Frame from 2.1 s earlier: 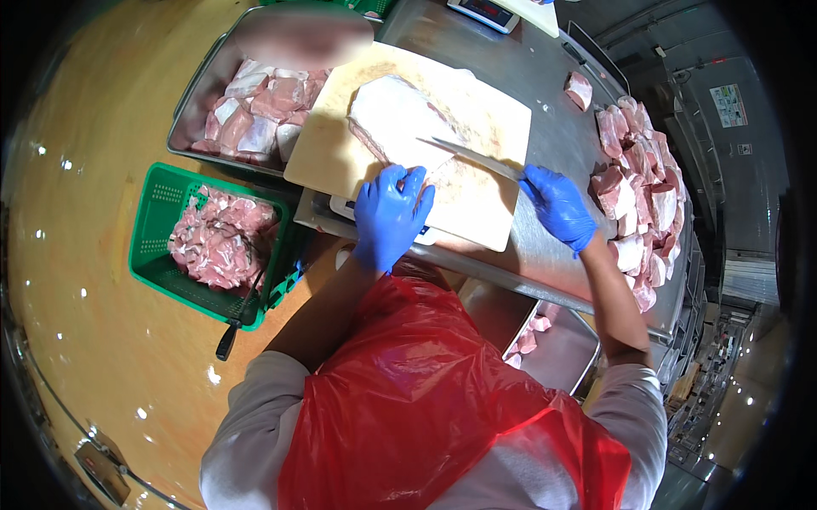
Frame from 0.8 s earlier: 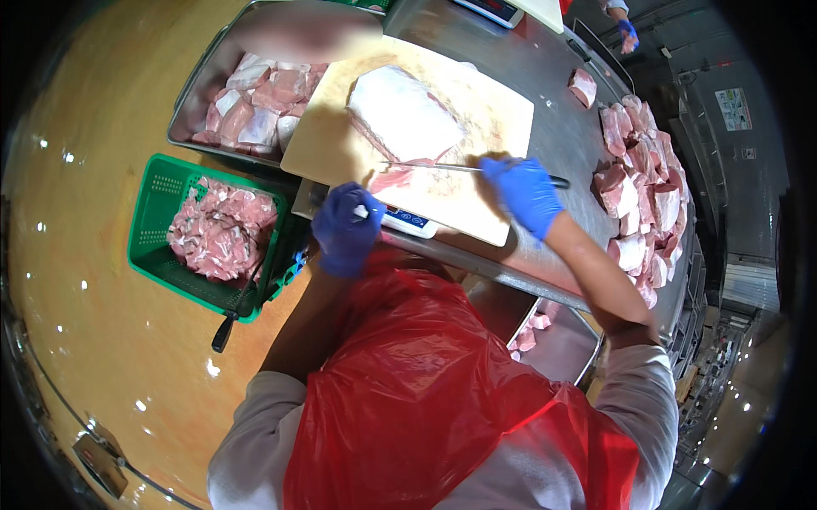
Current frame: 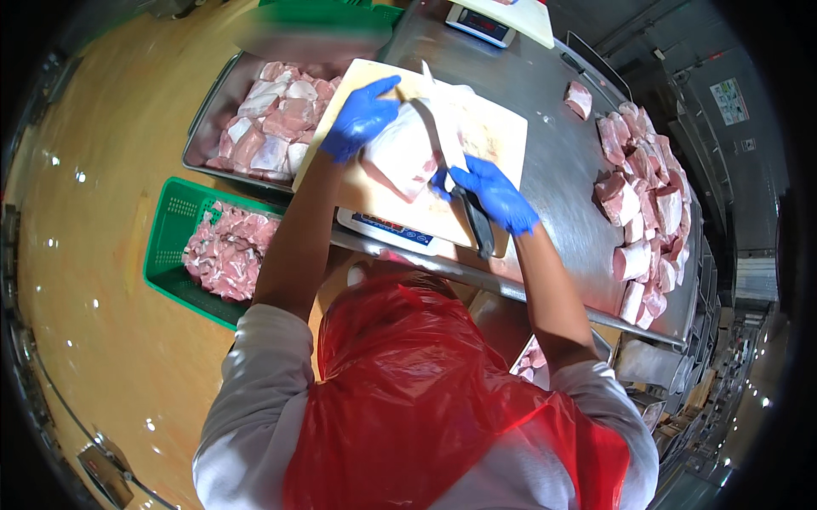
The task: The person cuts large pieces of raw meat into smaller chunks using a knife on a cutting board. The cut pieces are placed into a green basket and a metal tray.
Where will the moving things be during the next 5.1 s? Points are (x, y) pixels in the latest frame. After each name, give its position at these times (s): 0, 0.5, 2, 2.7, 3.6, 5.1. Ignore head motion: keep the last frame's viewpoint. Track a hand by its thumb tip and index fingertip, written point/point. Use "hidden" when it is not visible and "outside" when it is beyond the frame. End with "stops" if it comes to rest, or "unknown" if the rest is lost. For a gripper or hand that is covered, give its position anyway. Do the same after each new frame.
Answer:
long knife with black handle: (453, 156) (386, 151) (525, 184) (418, 163) (466, 247) (409, 198)
large rounded pork piece with white fat cap: (406, 148) (416, 134) (420, 146) stops
left hand: (392, 110)/(394, 86) (400, 183)/(385, 198) (241, 262)/(228, 241) (348, 197)/(349, 187) (332, 183)/(330, 171) (315, 161)/(307, 163)
right hand: (450, 170)/(444, 179) (413, 177)/(418, 168) (525, 220)/(528, 221) (419, 193)/(426, 193) (486, 279)/(493, 273) (427, 233)/(431, 217)

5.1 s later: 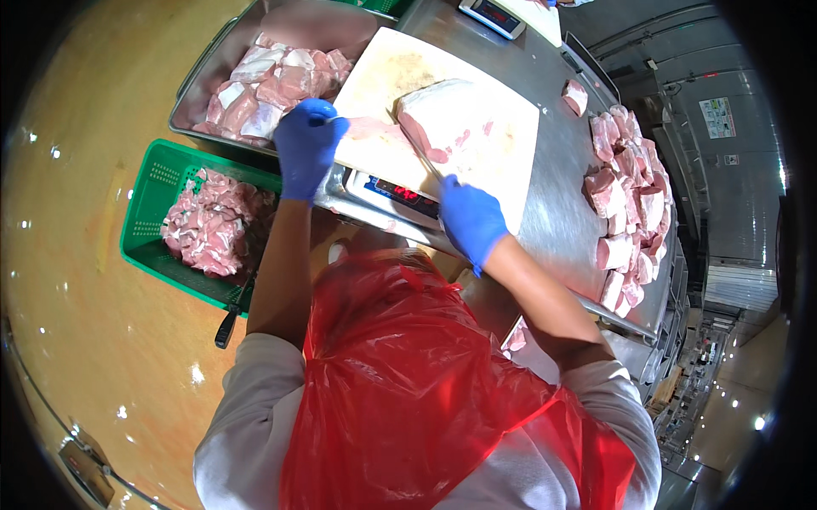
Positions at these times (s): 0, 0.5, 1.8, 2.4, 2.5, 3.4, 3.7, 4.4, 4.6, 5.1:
long knife with black handle: (433, 170) (499, 196) (461, 172) (506, 206) (502, 204) (538, 129) (499, 99) (522, 117) (508, 136) (448, 145)
thin pink meat strip: (368, 127) (215, 241) hidden hidden hidden hidden hidden hidden hidden hidden
left hand: (342, 121)/(332, 122) (203, 208)/(192, 193) (365, 114)/(362, 101) (355, 141)/(354, 125) (376, 151)/(376, 133) (296, 120)/(291, 100) (439, 141)/(409, 104) (478, 96)/(463, 74) (481, 95)/(490, 82) (417, 173)/(421, 162)
right hand: (449, 206)/(452, 191) (510, 229)/(515, 231) (484, 202)/(487, 188) (522, 228)/(522, 220) (517, 229)/(517, 222) (531, 134)/(520, 140) (499, 101)/(487, 113) (520, 118)/(502, 121) (507, 140)/(492, 150) (465, 177)/(469, 175)

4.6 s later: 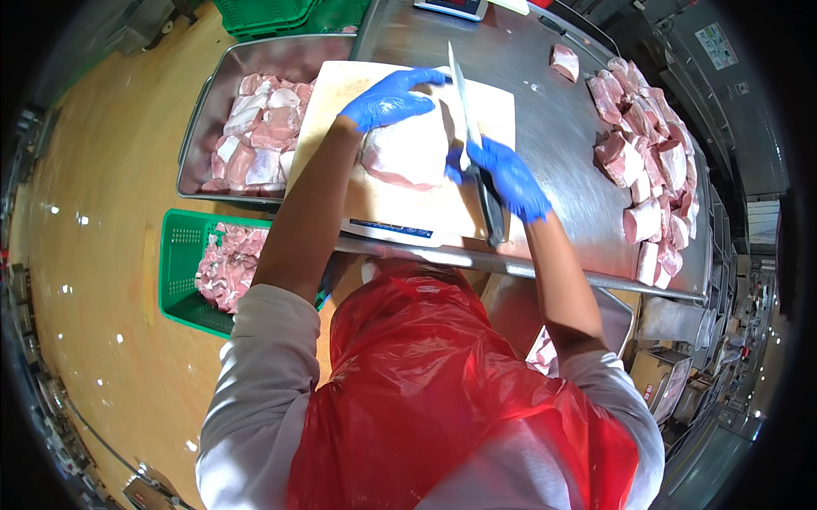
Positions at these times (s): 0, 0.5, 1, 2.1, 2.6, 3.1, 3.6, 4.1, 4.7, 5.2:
long knife with black handle: (471, 138) (404, 170) (497, 218) (457, 168) (456, 204) (464, 183) (374, 174) (480, 227) (509, 171) (367, 67)
large rounded pork piece with white fat cap: (407, 144) (411, 149) (411, 149) (411, 149) (411, 149) (404, 157) (407, 144) (410, 151) (410, 151) (293, 92)
thin pink meat slice: hidden hidden hidden hidden hidden hidden (371, 196) (370, 211) (243, 289) hidden
left hand: (430, 103)/(438, 85) (378, 208)/(379, 196) (323, 216)/(320, 204) (237, 283)/(234, 280) (234, 242)/(231, 235) (402, 206)/(379, 189) (380, 198)/(348, 185) (363, 214)/(338, 200) (233, 291)/(228, 282) (213, 250)/(210, 240)
right hand: (470, 143)/(459, 157) (427, 199)/(435, 194) (517, 230)/(518, 222) (464, 195)/(465, 199) (478, 220)/(478, 212) (484, 219)/(492, 216) (409, 208)/(411, 196) (510, 248)/(513, 239) (503, 171)/(485, 174) (378, 103)/(364, 91)

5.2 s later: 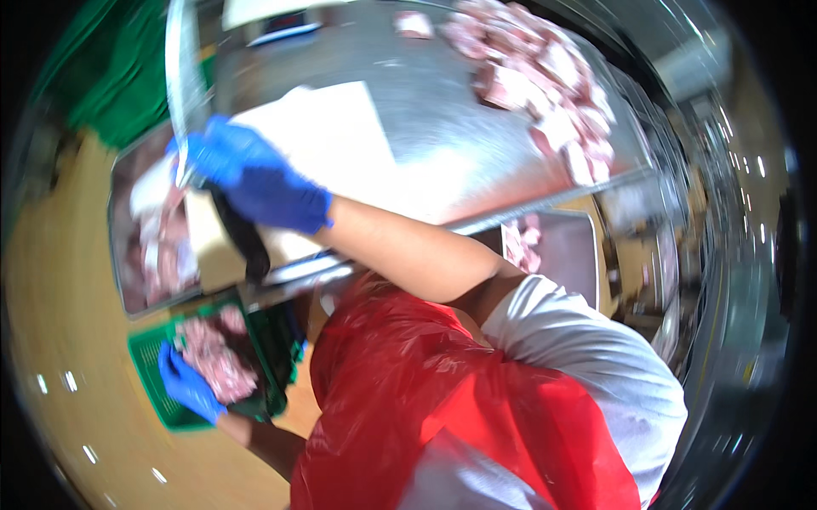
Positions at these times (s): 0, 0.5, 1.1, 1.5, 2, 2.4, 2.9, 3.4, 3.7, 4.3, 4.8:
long knife with black handle: (192, 140) (525, 218) (564, 258) (550, 205) (553, 174) (417, 166) (431, 147) (253, 235) (317, 237) (270, 238) (386, 205)
rectangular pork loin piece with fat cap: (506, 87) (506, 87) (501, 91) (456, 112) (492, 166) (335, 182) (269, 206) (277, 197) stops
left hand: (173, 350)/(167, 342) (485, 135)/(496, 102) (494, 96)/(506, 70) (451, 115)/(461, 118) (483, 190)/(481, 165) (343, 231)/(314, 157) (261, 274)/(237, 253) (270, 256)/(267, 262) (277, 259)/(271, 263) (276, 260)/(269, 267) (202, 308)/(187, 288)
right hand: (213, 165)/(200, 161) (512, 238)/(502, 238) (560, 263)/(552, 266) (547, 211)/(536, 213) (562, 156)/(548, 153) (412, 116)/(396, 128) (430, 148)/(413, 164) (281, 248)/(283, 236) (347, 246)/(348, 235) (318, 248)/(311, 237) (378, 219)/(374, 223)

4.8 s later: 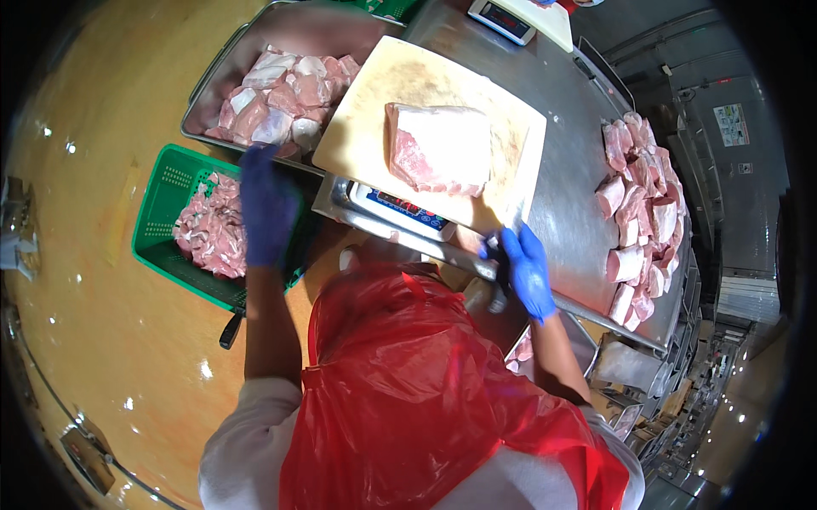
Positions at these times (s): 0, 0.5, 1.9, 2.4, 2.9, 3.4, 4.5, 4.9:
long knife with black handle: (516, 223) (523, 143) (497, 207) (513, 247) (548, 136) (421, 115) (431, 168) (529, 206)
rectangular pork loin piece with fat cap: (438, 149) (447, 126) (450, 125) (450, 125) (448, 129) (448, 123) (445, 128) (444, 128)
left hand: (283, 177)/(285, 149) (411, 171)/(410, 151) (334, 181)/(328, 184) (392, 100)/(397, 77) (410, 145)/(400, 131) (411, 151)/(403, 156) (400, 161)/(390, 154) (288, 160)/(278, 130)
right hand: (502, 228)/(494, 228) (510, 162)/(500, 166) (522, 228)/(522, 218) (522, 259)/(518, 264) (537, 138)/(522, 137) (432, 144)/(443, 149) (458, 201)/(459, 187) (517, 224)/(514, 226)

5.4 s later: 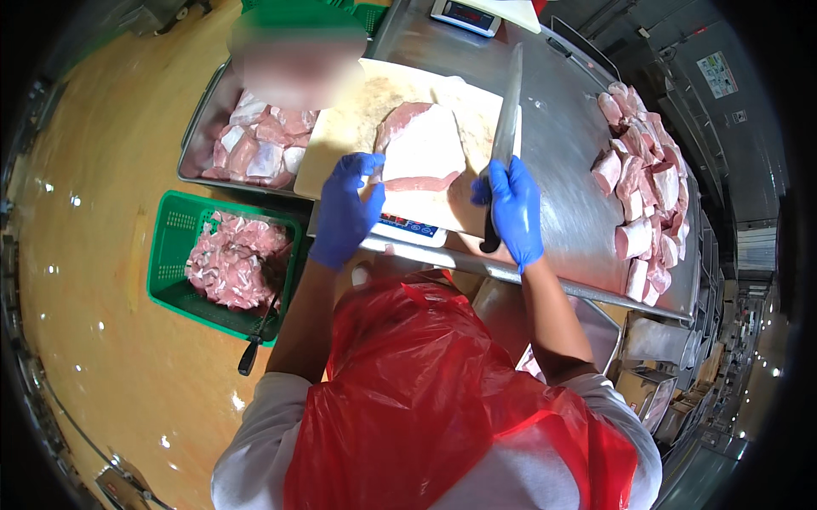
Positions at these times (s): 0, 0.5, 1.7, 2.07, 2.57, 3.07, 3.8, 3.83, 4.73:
long knife with black handle: (502, 147) (419, 186) (482, 232) (414, 196) (529, 199) (479, 178) (426, 140) (419, 135) (428, 152)
rectangular pork loin piece with fat cap: (420, 147) (421, 148) (421, 146) (421, 146) (421, 146) (421, 146) (433, 134) (433, 134) (440, 135)
left hand: (376, 179)/(381, 158) (381, 185)/(379, 186) (352, 191)/(344, 188) (342, 195)/(337, 186) (233, 234)/(228, 214) (404, 119)/(398, 97) (386, 190)/(386, 172) (392, 189)/(394, 170) (417, 171)/(411, 173)
right hand: (489, 166)/(485, 175) (446, 218)/(449, 209) (506, 260)/(508, 248) (439, 228)/(445, 215) (519, 215)/(514, 227) (478, 169)/(463, 172) (437, 166)/(446, 170) (428, 161)/(439, 163) (442, 179)/(449, 173)

